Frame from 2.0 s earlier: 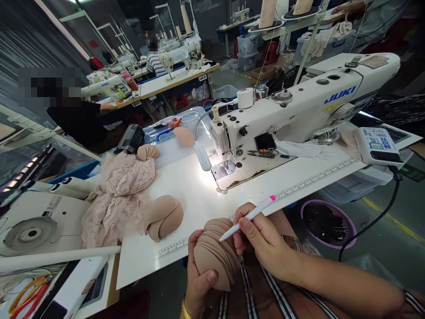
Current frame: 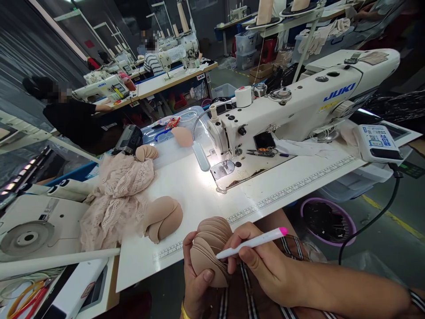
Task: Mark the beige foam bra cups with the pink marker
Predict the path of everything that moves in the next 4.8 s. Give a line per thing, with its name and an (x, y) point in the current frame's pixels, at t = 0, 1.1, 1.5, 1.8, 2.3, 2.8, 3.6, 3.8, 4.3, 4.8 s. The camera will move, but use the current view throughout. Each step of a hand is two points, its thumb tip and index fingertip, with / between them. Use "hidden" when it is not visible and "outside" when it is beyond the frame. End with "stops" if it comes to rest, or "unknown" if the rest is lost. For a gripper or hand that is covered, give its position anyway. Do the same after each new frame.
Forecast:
white marker with pink end: (252, 244) (245, 224) (244, 223) (243, 225) (240, 230) (239, 229) (220, 214) (228, 196) (233, 227) (241, 225)
stack of beige foam bra cups: (212, 251) (212, 253) (213, 252) (214, 251) (213, 249) (212, 251) (213, 227) (210, 216) (206, 234) (231, 266)
left hand: (207, 271)/(194, 234) (209, 271)/(196, 233) (209, 271)/(197, 233) (210, 270)/(198, 233) (211, 268)/(199, 231) (212, 269)/(199, 231) (213, 238)/(211, 203) (210, 233)/(186, 210) (185, 239)/(191, 222) (196, 251)/(218, 236)
right hand: (243, 248)/(233, 254) (239, 222)/(234, 235) (238, 220)/(234, 234) (237, 222)/(234, 236) (234, 227)/(230, 242) (231, 229)/(229, 242) (217, 240)/(207, 216) (218, 222)/(217, 199) (217, 264)/(220, 216) (241, 229)/(220, 215)

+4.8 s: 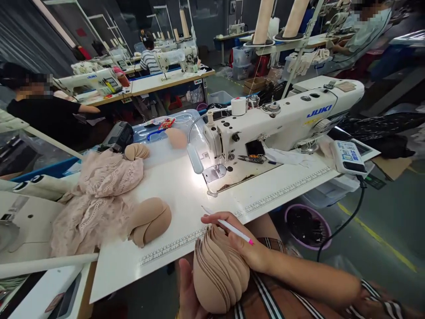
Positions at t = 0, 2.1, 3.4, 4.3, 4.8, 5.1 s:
white marker with pink end: (231, 228) (242, 216) (236, 226) (235, 226) (235, 232) (234, 230)
stack of beige foam bra cups: (220, 269) (208, 265) hidden (209, 263) stops
left hand: (185, 255)/(208, 240) (182, 275)/(193, 252) unknown
right hand: (232, 231)/(211, 218) (235, 210)/(235, 223) (227, 221)/(230, 234) (228, 221)/(230, 236) (227, 230)/(229, 242) (225, 227)/(229, 241)

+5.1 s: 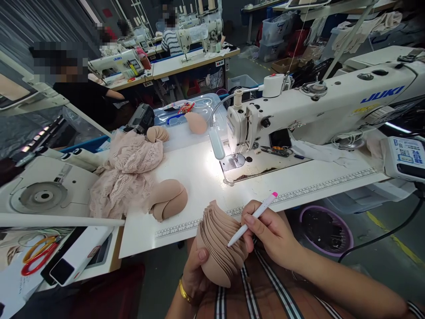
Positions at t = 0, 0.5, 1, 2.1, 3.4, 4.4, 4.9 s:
white marker with pink end: (253, 219) (249, 225) (246, 228) (244, 229) (247, 228) (254, 189) (247, 193)
stack of beige foam bra cups: (221, 245) (219, 244) (218, 243) (219, 241) (219, 241) (177, 186) (163, 167)
stack of beige foam bra cups: (167, 199) (167, 199) (167, 199) (167, 199) (167, 199) (167, 199) (181, 213)
left hand: (206, 249)/(212, 213) (205, 247)/(213, 213) (206, 247)/(213, 214) (210, 244)/(223, 211) (209, 242)/(216, 208) unknown
right hand: (244, 215)/(246, 229) (241, 222)/(241, 234) (238, 225)/(239, 238) (236, 227)/(237, 240) (240, 225)/(240, 239) (250, 187)/(246, 195) (239, 192)/(236, 198)

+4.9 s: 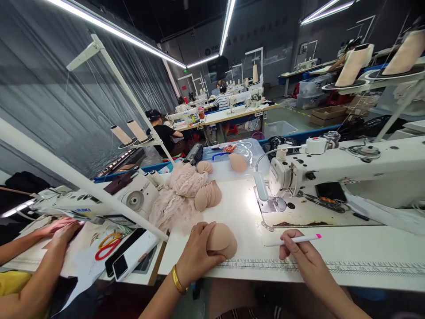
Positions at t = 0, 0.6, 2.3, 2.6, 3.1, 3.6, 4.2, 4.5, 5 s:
white marker with pink end: (294, 240) (254, 245) (329, 276) (307, 273) (309, 282) (310, 260) (309, 291) (311, 298) (310, 260)
stack of beige foam bra cups: (220, 241) (231, 243) (293, 313) (290, 317) (291, 318) (278, 300) (269, 281) (263, 270) (280, 290)
left hand: (219, 255)/(215, 222) (229, 255)/(224, 222) (262, 275)/(275, 264) (262, 279)/(273, 266) (265, 273)/(280, 267) (253, 259)/(270, 253) (244, 254)/(257, 245) (236, 251)/(254, 244) (248, 253)/(267, 248)
right hand: (284, 235)/(279, 243) (243, 246)/(241, 230) (315, 263)/(299, 252) (294, 263)/(281, 259) (290, 278)/(284, 273) (285, 255)/(284, 254) (281, 285)/(286, 280) (286, 277)/(289, 283) (300, 259)/(287, 236)

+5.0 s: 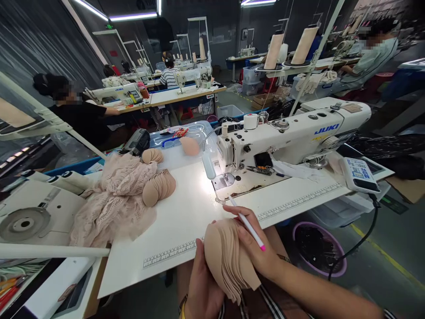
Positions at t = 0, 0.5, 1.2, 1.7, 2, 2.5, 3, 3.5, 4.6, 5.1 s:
white marker with pink end: (247, 224) (249, 224) (249, 222) (257, 227) (252, 224) (254, 225) (253, 228) (254, 230) (253, 232) (251, 234)
stack of beige foam bra cups: (228, 258) (222, 257) (222, 254) (207, 257) (207, 259) (208, 258) stops
left hand: (201, 237)/(217, 226) (193, 235)/(217, 226) (190, 236)/(216, 221) (171, 247)/(196, 228) (174, 248)/(196, 229) (176, 247)/(197, 229) (180, 246)/(198, 229) (183, 246)/(203, 230) (187, 247)/(202, 233) (189, 248)/(202, 233)
right hand: (240, 227)/(231, 210) (245, 224)/(235, 211) (242, 231)/(234, 210) (246, 217)/(239, 219) (243, 218)/(241, 230) (246, 218)/(242, 230) (244, 222)/(241, 233) (245, 223)/(240, 235) (243, 227)/(239, 237) (242, 230)/(238, 240)

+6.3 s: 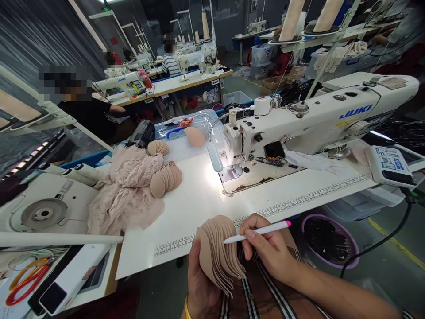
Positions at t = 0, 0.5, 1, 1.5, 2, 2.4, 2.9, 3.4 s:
white marker with pink end: (258, 232) (260, 233) (257, 233) (255, 237) stops
right hand: (248, 227)/(242, 236) (248, 229)/(243, 238) (246, 230)/(242, 240) (244, 233)/(240, 242) (243, 235)/(238, 246) (243, 238)/(238, 248) (241, 239)/(238, 249) (241, 236)/(237, 245)

